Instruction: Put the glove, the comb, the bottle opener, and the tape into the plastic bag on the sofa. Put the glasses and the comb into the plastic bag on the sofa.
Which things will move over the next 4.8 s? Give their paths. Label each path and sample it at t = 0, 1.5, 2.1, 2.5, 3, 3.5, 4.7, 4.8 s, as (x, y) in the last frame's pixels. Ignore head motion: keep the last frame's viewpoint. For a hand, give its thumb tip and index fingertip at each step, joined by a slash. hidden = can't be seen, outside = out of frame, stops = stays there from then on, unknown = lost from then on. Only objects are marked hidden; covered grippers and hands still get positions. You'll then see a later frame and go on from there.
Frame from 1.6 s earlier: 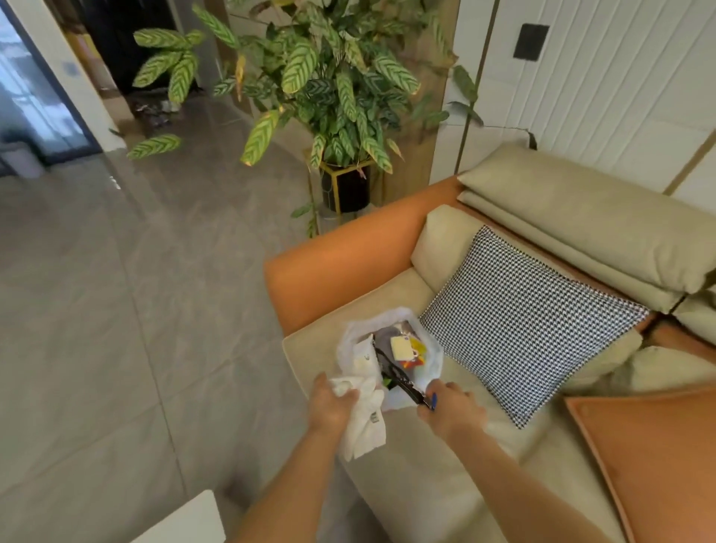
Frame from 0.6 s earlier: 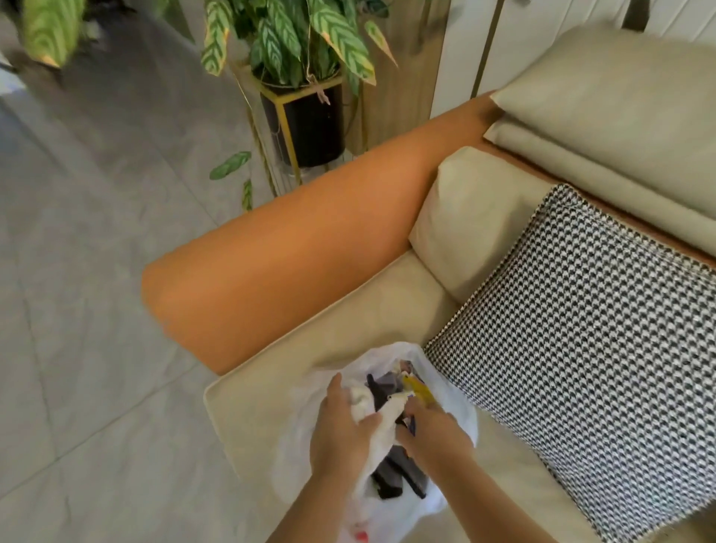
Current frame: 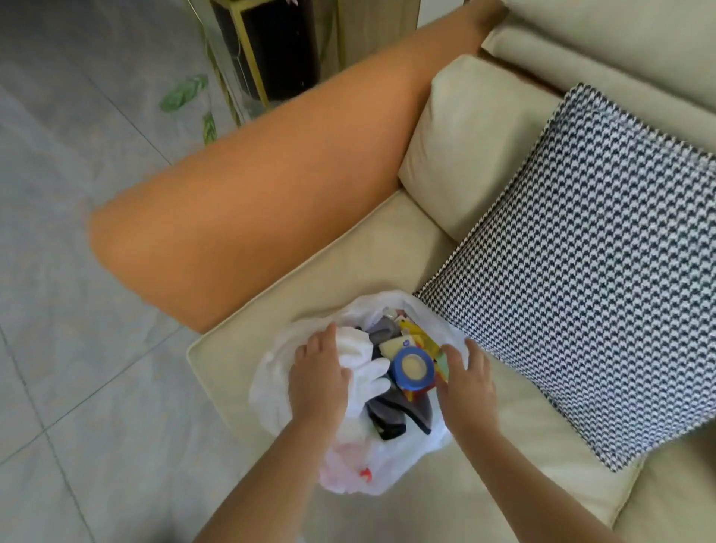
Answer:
white glove: (358, 367) (364, 396) stops
white plastic bag: (360, 394) (390, 389) (393, 399) (385, 379) stops
left hand: (345, 357)/(328, 314) (283, 340)/(284, 330) (313, 423)/(282, 369) outside unknown
right hand: (440, 374)/(445, 344) (497, 378)/(465, 337) (503, 451)/(465, 402) outside outside unknown

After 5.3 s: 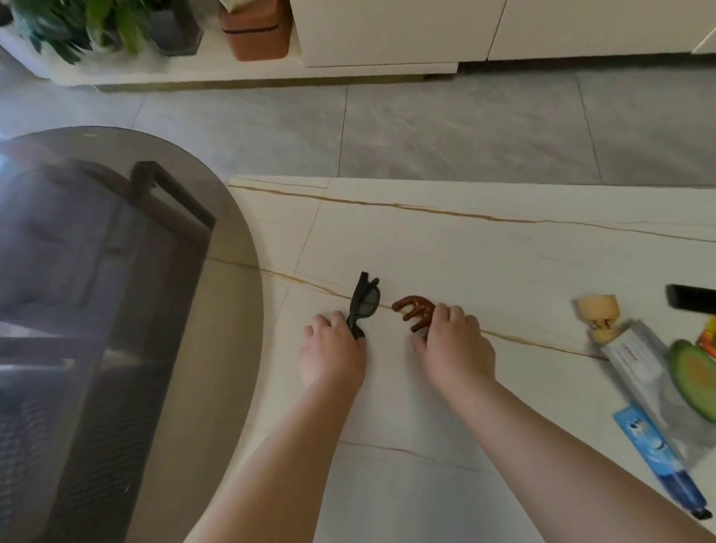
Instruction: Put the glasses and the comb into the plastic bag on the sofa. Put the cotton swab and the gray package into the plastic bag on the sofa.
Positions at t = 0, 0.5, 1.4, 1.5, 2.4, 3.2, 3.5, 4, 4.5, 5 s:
black glasses: (362, 305) (375, 311) outside hidden hidden hidden hidden hidden hidden hidden
brown wide-tooth comb: (415, 311) (441, 333) hidden hidden hidden hidden hidden hidden hidden hidden
left hand: (358, 331)/(340, 316) (367, 335)/(347, 331) unknown
right hand: (418, 324)/(437, 308) (445, 342)/(460, 335) unknown

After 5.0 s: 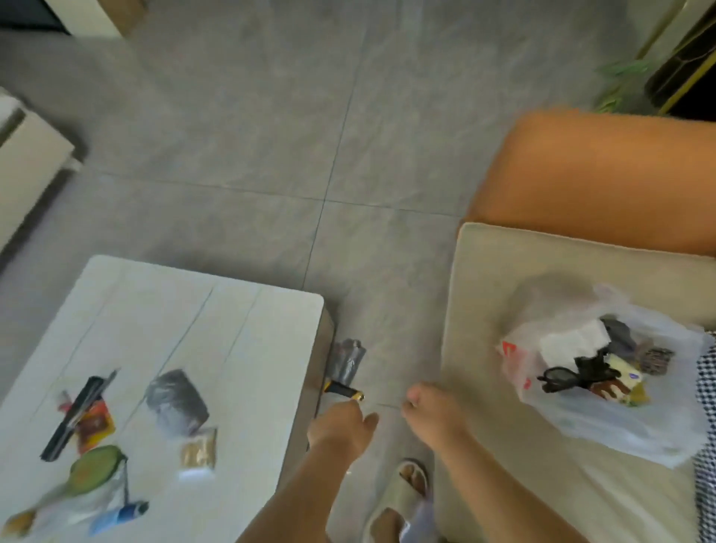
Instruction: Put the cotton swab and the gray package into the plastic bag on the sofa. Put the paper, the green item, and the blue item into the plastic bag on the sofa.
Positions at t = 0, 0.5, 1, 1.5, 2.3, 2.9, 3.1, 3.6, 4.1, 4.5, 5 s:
cotton swab packet: (198, 452) (198, 452) (198, 452) (206, 448) (211, 421) (380, 389) (449, 405) (594, 375) (610, 344) (610, 344) hidden
gray package: (177, 403) (177, 403) (177, 403) (165, 397) (234, 377) (425, 382) (510, 391) (669, 386) (663, 366) (647, 371) hidden
left hand: (375, 410)/(358, 414) (182, 488)/(183, 499) (135, 497)/(134, 496) (189, 452)/(176, 450) (189, 410)/(185, 415) (373, 376)/(368, 370) (452, 388)/(444, 380) (616, 371)/(604, 351) (594, 378)/(582, 364) (467, 396)/(459, 394) (281, 450)/(283, 454)
right hand: (404, 398)/(410, 403) (208, 457)/(225, 453) (156, 448)/(167, 426) (163, 410)/(167, 379) (240, 390)/(250, 376) (429, 397)/(438, 384) (516, 411)/(521, 397) (674, 402)/(679, 400) (639, 394)/(639, 389) (520, 405)/(523, 393) (332, 435)/(341, 419)

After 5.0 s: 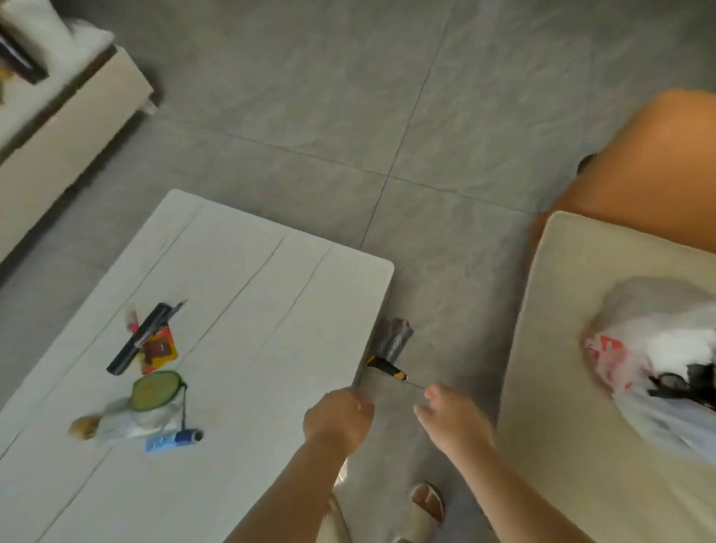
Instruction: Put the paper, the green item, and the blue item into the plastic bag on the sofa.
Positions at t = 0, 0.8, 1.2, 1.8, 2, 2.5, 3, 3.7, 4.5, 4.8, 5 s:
silver paper sachet: (134, 420) (134, 420) (134, 420) (140, 419) (124, 420) (97, 511) (114, 496) (132, 491) (161, 441) (204, 400) (272, 395)
green avocado-shaped item: (156, 391) (156, 391) (156, 391) (150, 391) (146, 390) (161, 435) (169, 447) (170, 441) (211, 386) (285, 351) (381, 352)
small blue tube: (173, 440) (173, 440) (173, 440) (173, 440) (173, 440) (164, 452) (154, 465) (168, 437) (185, 401) (250, 366) (342, 368)
left hand: (365, 400)/(362, 406) (148, 473)/(156, 480) (123, 439)/(104, 436) (120, 432)/(96, 420) (99, 440)/(72, 422) (63, 515)/(49, 509) (86, 504)/(94, 494) (97, 498)/(108, 484) (128, 442)/(138, 427) (171, 384)/(178, 378) (245, 371)/(250, 364)
right hand: (418, 395)/(423, 383) (179, 449)/(193, 431) (154, 407)/(158, 390) (152, 407)/(139, 382) (144, 397)/(143, 383) (164, 462)/(155, 426) (170, 462)/(159, 421) (176, 447)/(163, 427) (206, 409)/(213, 388) (272, 379)/(288, 356) (360, 384)/(391, 351)

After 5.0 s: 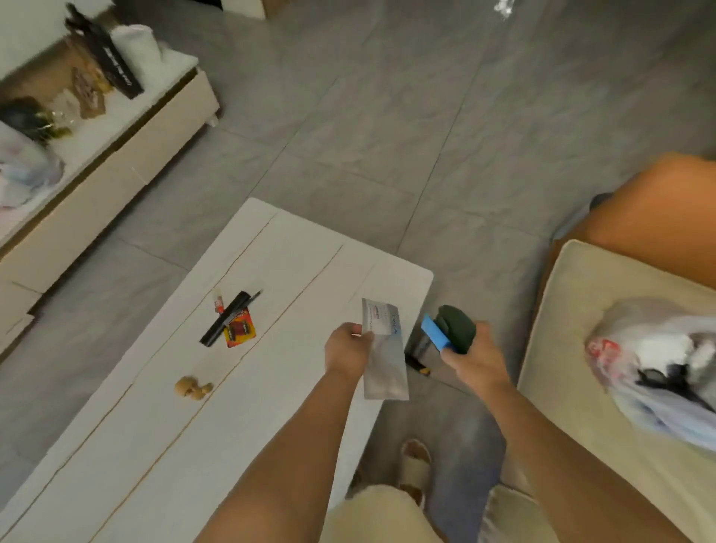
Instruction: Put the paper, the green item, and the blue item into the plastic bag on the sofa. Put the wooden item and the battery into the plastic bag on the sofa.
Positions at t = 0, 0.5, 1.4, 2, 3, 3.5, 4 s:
white plastic bag: (658, 367) (658, 367) (658, 367) (658, 367) outside outside outside
silver paper sachet: (384, 349) (596, 377) outside (714, 372) (694, 366) stops
green avocado-shaped item: (456, 328) (697, 414) outside outside outside stops
small blue tube: (435, 334) (668, 404) outside outside outside stops
left hand: (368, 331)/(366, 328) (600, 356)/(596, 358) outside outside (705, 384)/(708, 375) (705, 402)/(699, 399) (542, 364)/(530, 360)
right hand: (444, 346)/(463, 327) (671, 425)/(697, 415) outside outside outside outside (574, 369)/(573, 358)

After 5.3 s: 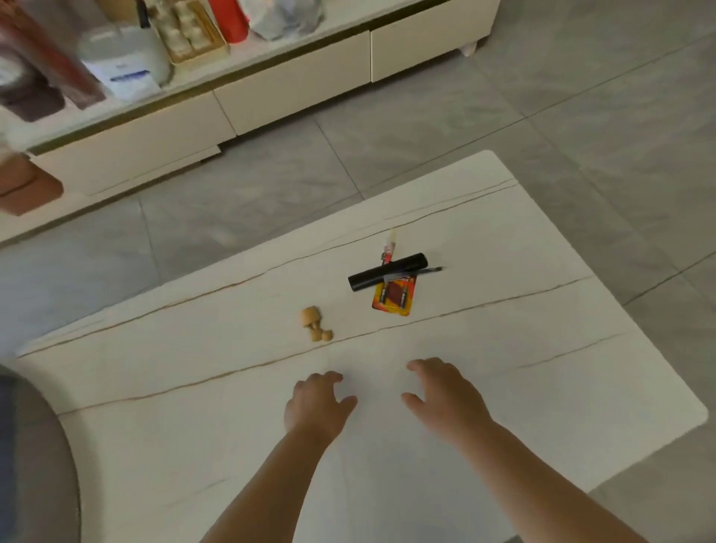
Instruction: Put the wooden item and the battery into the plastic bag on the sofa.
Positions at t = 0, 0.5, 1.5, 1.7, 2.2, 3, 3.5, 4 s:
small wooden massager: (314, 324) (310, 313) (355, 321) (361, 336) (382, 361) (693, 484) outside outside
red and yellow battery pack: (395, 293) (395, 293) (390, 299) (400, 319) (430, 363) outside outside outside
thin pen: (413, 273) (413, 273) (395, 291) (415, 308) (452, 354) outside outside hidden
black cylinder: (387, 272) (387, 272) (387, 272) (390, 300) (411, 325) (411, 325) (411, 325) hidden
left hand: (354, 389)/(342, 369) (330, 324)/(317, 292) (352, 327)/(347, 299) (357, 344)/(349, 307) (384, 371)/(375, 344) outside outside outside
right hand: (402, 385)/(406, 354) (396, 296)/(398, 264) (397, 309)/(401, 288) (413, 319)/(417, 300) (447, 360)/(458, 351) outside outside unknown

